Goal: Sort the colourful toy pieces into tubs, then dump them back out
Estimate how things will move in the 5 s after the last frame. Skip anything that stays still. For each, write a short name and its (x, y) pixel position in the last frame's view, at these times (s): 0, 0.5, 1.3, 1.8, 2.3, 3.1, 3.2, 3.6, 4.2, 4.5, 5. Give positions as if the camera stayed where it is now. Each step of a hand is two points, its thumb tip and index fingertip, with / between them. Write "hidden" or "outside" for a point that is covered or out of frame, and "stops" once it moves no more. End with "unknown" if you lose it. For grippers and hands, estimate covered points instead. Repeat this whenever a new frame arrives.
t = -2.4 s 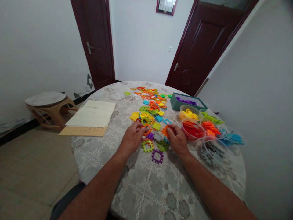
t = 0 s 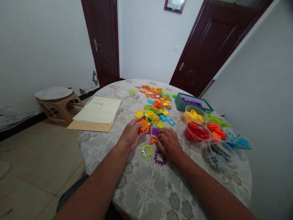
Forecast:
orange square toy piece: (143, 126) (146, 126) (159, 136) (186, 126) (212, 128) hidden hidden hidden hidden hidden hidden
orange toothed toy piece: hidden hidden (158, 137) (185, 127) hidden hidden hidden hidden hidden hidden hidden
orange triangular toy piece: (153, 140) (155, 139) (162, 136) (188, 125) (212, 127) hidden hidden hidden hidden hidden hidden
lime green open square frame: (147, 151) (147, 151) (147, 151) (147, 151) (147, 151) (147, 151) (147, 151) (149, 151) (148, 143) (150, 142) (158, 143)
green square window piece: (167, 144) (167, 144) (167, 144) (167, 144) (167, 144) (167, 144) (167, 144) (167, 144) (171, 139) (158, 145) (158, 142)
left hand: (144, 128)/(143, 119) (146, 128)/(146, 119) (161, 140)/(160, 126) (163, 134)/(158, 122) (147, 122)/(145, 118) (138, 121)/(136, 118) (142, 130)/(141, 126) (146, 159)/(149, 147) (147, 146)/(148, 144) (150, 139)/(153, 136) (157, 138)/(157, 136)
right hand: (157, 142)/(156, 139) (156, 141)/(157, 137) (161, 137)/(161, 131) (190, 129)/(188, 123) (214, 125)/(214, 122) (219, 125)/(216, 120) (214, 127)/(209, 122) (168, 150)/(164, 143) (176, 137)/(174, 143) (164, 140)/(162, 146) (165, 139)/(163, 144)

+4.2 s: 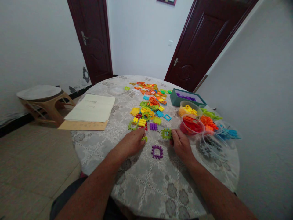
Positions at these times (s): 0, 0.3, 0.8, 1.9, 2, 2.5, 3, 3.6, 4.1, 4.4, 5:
lime green open square frame: (144, 139) (147, 138) (153, 139) (125, 120) (126, 120) (129, 120) (130, 120) (125, 118) (127, 118) (128, 119) (129, 120)
green square window piece: (167, 134) (155, 140) (155, 138) (125, 119) (125, 118) (129, 119) (130, 118) (125, 116) (127, 117) (128, 118) (129, 119)
purple open square frame: (157, 152) (157, 152) (157, 152) (160, 150) (166, 138) (169, 135) (159, 133) (151, 129) (159, 131) (179, 99) hidden
purple ridged block: (153, 126) (153, 126) (153, 126) (153, 126) (153, 126) (153, 126) (153, 126) (151, 127) (159, 129) (179, 97) hidden
left hand: (144, 142)/(145, 140) (147, 135)/(149, 132) (153, 133)/(153, 132) (125, 116)/(124, 114) (125, 116)/(124, 114) (129, 116)/(128, 114) (129, 116)/(128, 114) (125, 113)/(123, 112) (127, 115)/(126, 113) (127, 116)/(127, 113) (130, 115)/(129, 113)
right hand: (172, 131)/(170, 137) (160, 135)/(159, 141) (161, 134)/(160, 139) (162, 146)/(161, 144) (168, 137)/(167, 135) (172, 133)/(170, 129) (163, 132)/(162, 129) (150, 132)/(152, 127) (163, 136)/(156, 129) (178, 103)/(177, 98) (174, 108)/(172, 105)

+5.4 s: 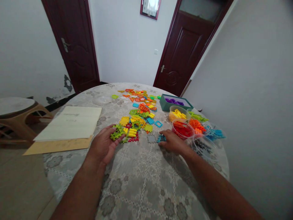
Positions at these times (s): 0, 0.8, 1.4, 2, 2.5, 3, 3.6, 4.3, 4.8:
lime green open square frame: (117, 133) (120, 132) (122, 132) (130, 133) (133, 137) (133, 136) (142, 142) (193, 110) hidden
green square window piece: (117, 131) (120, 131) (122, 131) (130, 132) (133, 136) (133, 135) (142, 141) (194, 109) hidden
blue square window piece: (162, 139) (165, 133) (168, 127) (213, 124) hidden hidden hidden hidden hidden
blue open square frame: (158, 124) (158, 122) (167, 126) (213, 122) hidden hidden hidden hidden hidden
left hand: (117, 129)/(116, 126) (119, 129)/(118, 126) (125, 133)/(124, 125) (134, 137)/(133, 127) (135, 138)/(135, 128) (133, 136)/(134, 129) (138, 132)/(142, 134) (125, 129)/(121, 127) (112, 133)/(110, 129)
right hand: (162, 142)/(160, 135) (158, 123)/(161, 120) (169, 128)/(167, 125) (215, 124)/(213, 121) (215, 129)/(211, 125) (213, 129)/(211, 127) (153, 145)/(152, 137) (195, 111)/(194, 109) (200, 110)/(196, 109)

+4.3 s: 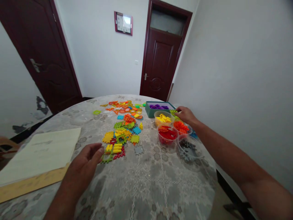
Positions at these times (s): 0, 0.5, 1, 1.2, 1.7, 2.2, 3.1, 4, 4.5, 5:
grey square toy piece: (139, 150) (139, 150) (139, 150) (138, 154) (145, 147) (154, 140) hidden hidden hidden hidden
yellow ridged block: (116, 148) (116, 148) (116, 148) (115, 151) (133, 154) (132, 153) (132, 153) (128, 154) (140, 149) (163, 115)
red triangular toy piece: (119, 155) (119, 155) (119, 155) (119, 155) (133, 161) (130, 160) stops
green toothed frame piece: (107, 158) (107, 158) (106, 159) (110, 159) (125, 160) (122, 161) (115, 162) (117, 162) (119, 162) (119, 159)
left hand: (105, 148)/(103, 147) (93, 155)/(91, 150) (108, 165)/(106, 150) (115, 163)/(114, 151) (128, 166)/(129, 153) (121, 159)/(124, 153) (111, 159)/(115, 151) (122, 163)/(124, 154) stops
right hand: (175, 114)/(175, 112) (180, 111)/(177, 111) (139, 157)/(137, 147) (138, 158)/(137, 150) (144, 152)/(140, 143) (153, 144)/(151, 137) (142, 160)/(138, 152) (128, 160)/(124, 154) (136, 151)/(134, 148) (164, 115)/(164, 114)

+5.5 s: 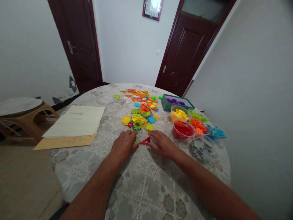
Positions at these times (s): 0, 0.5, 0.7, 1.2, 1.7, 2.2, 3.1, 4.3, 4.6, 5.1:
red triangular toy piece: (146, 141) (157, 137) (182, 121) hidden hidden hidden hidden hidden hidden hidden
green toothed frame piece: (136, 140) (135, 139) (135, 138) (135, 138) (144, 141) (144, 140) (134, 138) (139, 142) stops
lime green solid square piece: (149, 127) (149, 127) (149, 127) (149, 127) (149, 127) (149, 127) (134, 134) (139, 141) stops
left hand: (136, 144)/(137, 135) (135, 143)/(137, 134) (135, 143)/(137, 135) (137, 142)/(137, 132) (147, 147)/(149, 129) (140, 139)/(142, 137) (136, 136)/(134, 131) (138, 135)/(138, 133) (141, 139)/(141, 136) (141, 137)/(140, 134)
right hand: (151, 142)/(148, 135) (156, 139)/(157, 140) (179, 124)/(177, 123) (191, 127)/(189, 125) (149, 143)/(147, 136) (149, 137)/(146, 136) (137, 141)/(135, 131) (143, 139)/(143, 138) stops

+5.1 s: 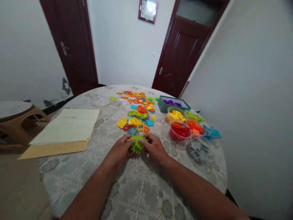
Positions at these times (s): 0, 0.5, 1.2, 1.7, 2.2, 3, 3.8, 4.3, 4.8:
green toothed frame piece: (137, 146) (140, 144) (187, 108) hidden hidden hidden hidden hidden hidden
lime green solid square piece: (137, 144) (140, 141) (187, 107) hidden hidden hidden hidden hidden hidden
yellow solid square piece: (122, 123) (122, 123) (122, 123) (122, 123) (122, 123) (122, 123) (126, 135) (133, 140) (130, 133)
yellow chunky toy piece: (135, 122) (135, 122) (135, 122) (135, 122) (135, 122) (135, 122) (140, 132) (144, 138) (144, 138)
teal toothed toy piece: (133, 131) (133, 131) (133, 131) (133, 131) (133, 131) (133, 131) (139, 140) (143, 145) (143, 145)
left hand: (139, 140)/(138, 137) (143, 142)/(140, 134) (140, 143)/(139, 138) (138, 144)/(136, 141) (140, 143)/(137, 142) (139, 144)/(140, 143) (119, 134)/(118, 131) (129, 147)/(132, 141) (128, 138)/(132, 131)
right hand: (141, 141)/(141, 140) (141, 142)/(141, 138) (188, 112)/(187, 107) (194, 114)/(195, 112) (196, 113)/(194, 112) (141, 134)/(138, 125) (128, 140)/(127, 132) (153, 144)/(151, 137) (154, 144)/(154, 138)

